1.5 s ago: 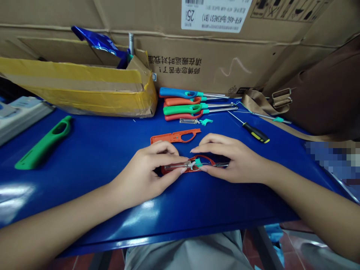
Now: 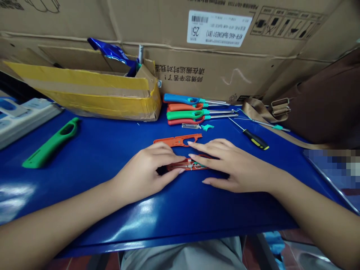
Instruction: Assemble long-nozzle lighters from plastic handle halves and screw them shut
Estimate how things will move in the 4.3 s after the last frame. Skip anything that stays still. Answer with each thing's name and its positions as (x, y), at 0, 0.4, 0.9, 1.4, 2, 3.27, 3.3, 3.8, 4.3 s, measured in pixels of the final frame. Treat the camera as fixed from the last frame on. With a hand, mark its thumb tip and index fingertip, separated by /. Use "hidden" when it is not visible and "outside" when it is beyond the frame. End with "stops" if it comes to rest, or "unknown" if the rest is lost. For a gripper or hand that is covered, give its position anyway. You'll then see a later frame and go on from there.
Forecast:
left hand: (183, 169)/(190, 163) (180, 171)/(196, 164) (172, 173)/(200, 167) (174, 174)/(200, 168) (176, 173)/(200, 166) (174, 175)/(200, 170) (174, 175)/(200, 170) (174, 174)/(199, 168) (182, 171)/(193, 163)
right hand: (207, 180)/(190, 160) (209, 164)/(200, 159) (207, 168)/(200, 163) (208, 169)/(206, 172) (203, 167)/(203, 168) (209, 168)/(206, 169) (209, 168)/(206, 169) (212, 167)/(205, 168) (213, 166)/(208, 167)

